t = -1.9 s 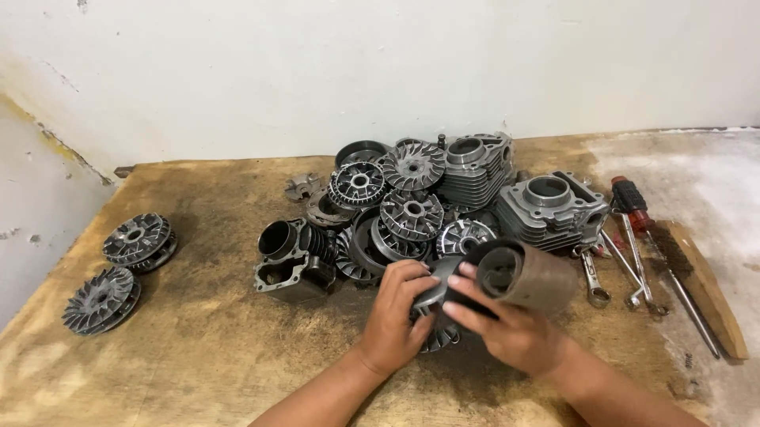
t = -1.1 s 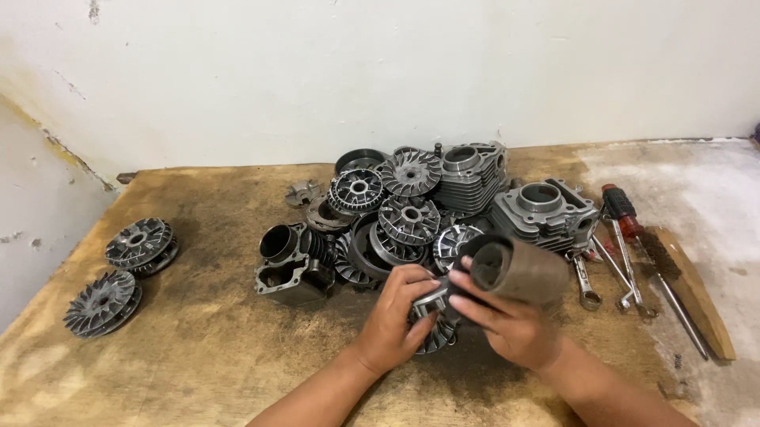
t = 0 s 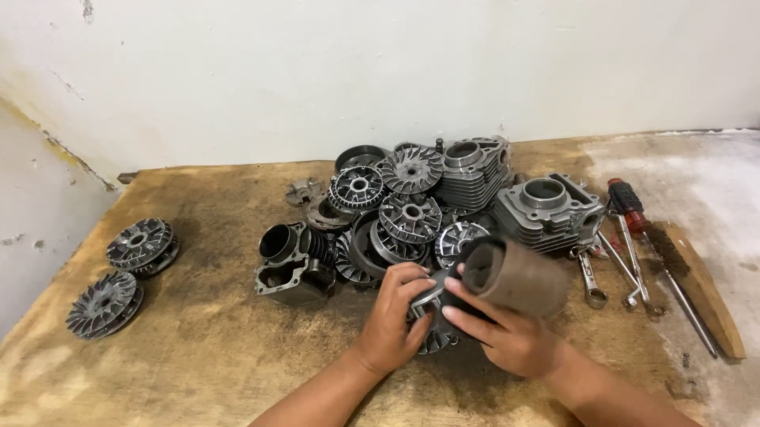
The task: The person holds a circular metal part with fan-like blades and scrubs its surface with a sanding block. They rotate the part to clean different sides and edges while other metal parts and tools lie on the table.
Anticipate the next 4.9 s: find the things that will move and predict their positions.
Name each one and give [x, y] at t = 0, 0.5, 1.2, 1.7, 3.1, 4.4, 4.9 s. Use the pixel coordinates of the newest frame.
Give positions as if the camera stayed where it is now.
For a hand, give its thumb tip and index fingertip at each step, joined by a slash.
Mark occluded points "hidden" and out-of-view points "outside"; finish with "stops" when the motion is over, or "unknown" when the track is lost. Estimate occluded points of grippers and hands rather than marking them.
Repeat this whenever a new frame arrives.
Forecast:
round finned metal pulley plate: [431, 297] [430, 286] [428, 284] [430, 281] [442, 287] [442, 303] [431, 303]
curled sandpaper sheet: [503, 279] [509, 273] [508, 276] [517, 278] [523, 229] [517, 242] [492, 292]
left hand: [428, 308]/[432, 282] [427, 308]/[426, 282] [421, 308]/[420, 285] [423, 301]/[424, 278] [440, 304]/[431, 281] [448, 317]/[455, 276] [438, 306]/[446, 267]
right hand: [469, 321]/[442, 311] [458, 304]/[445, 299] [456, 326]/[436, 312] [456, 303]/[439, 298] [480, 283]/[469, 259] [462, 302]/[455, 284] [452, 329]/[425, 330]

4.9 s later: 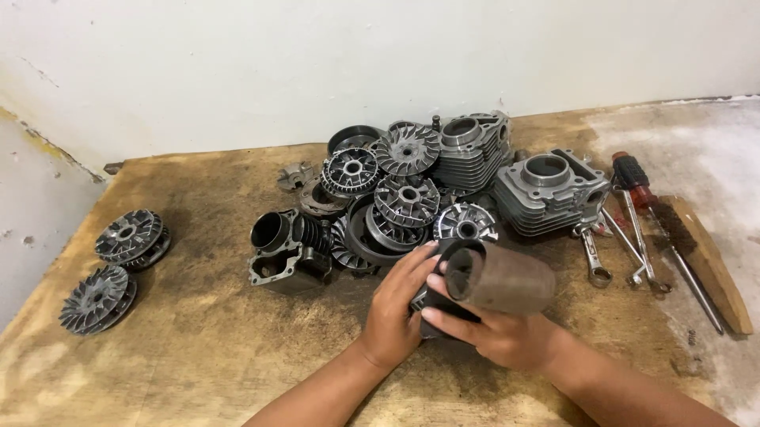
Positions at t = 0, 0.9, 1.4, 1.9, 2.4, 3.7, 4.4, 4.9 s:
round finned metal pulley plate: [427, 292] [429, 275] [434, 271] [432, 281] [423, 279] [431, 278] [433, 275] [438, 276]
curled sandpaper sheet: [490, 279] [507, 258] [529, 227] [509, 246] [496, 261] [515, 240] [522, 236] [542, 229]
left hand: [435, 295]/[442, 255] [431, 288]/[435, 247] [436, 295]/[439, 252] [437, 285]/[441, 258] [434, 280]/[427, 264] [433, 279]/[438, 252] [434, 283]/[440, 249] [438, 287]/[440, 256]
right hand: [449, 317]/[421, 320] [455, 284]/[431, 289] [476, 274]/[459, 257] [468, 295]/[446, 287] [459, 291]/[427, 291] [463, 281]/[430, 273] [473, 279]/[438, 271] [488, 266]/[465, 248]

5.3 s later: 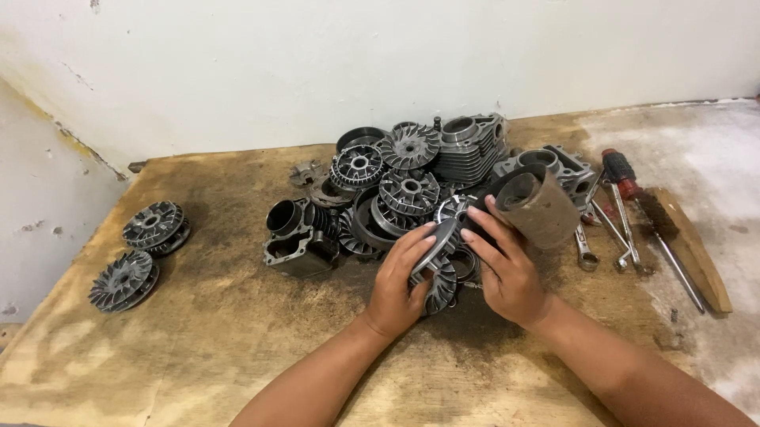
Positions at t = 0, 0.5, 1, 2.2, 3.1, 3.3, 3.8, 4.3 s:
round finned metal pulley plate: [433, 251] [428, 246] [428, 245] [433, 248] [448, 268] [449, 268] [446, 266] [443, 264]
curled sandpaper sheet: [527, 208] [508, 236] [517, 217] [522, 209] [496, 236] [504, 234] [503, 236] [516, 224]
left hand: [434, 262]/[435, 233] [427, 259]/[430, 234] [425, 258]/[432, 236] [430, 260]/[436, 240] [445, 286]/[440, 264] [446, 284]/[438, 262] [449, 281]/[437, 256] [449, 279]/[443, 247]
right hand: [478, 247]/[457, 231] [462, 270]/[432, 266] [470, 259]/[443, 247] [475, 262]/[453, 245] [469, 263]/[464, 215] [470, 268]/[469, 219] [455, 273]/[470, 219] [456, 273]/[467, 229]

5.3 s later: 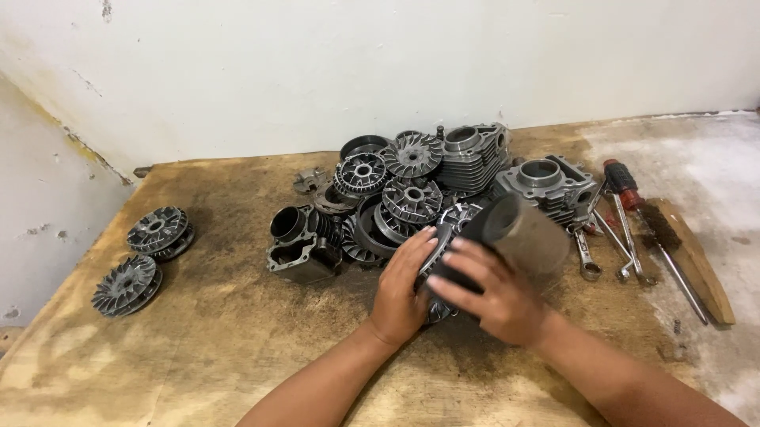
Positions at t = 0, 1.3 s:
curled sandpaper sheet: [508, 241] [495, 250]
right hand: [455, 286]/[427, 279] [453, 308]/[421, 293]

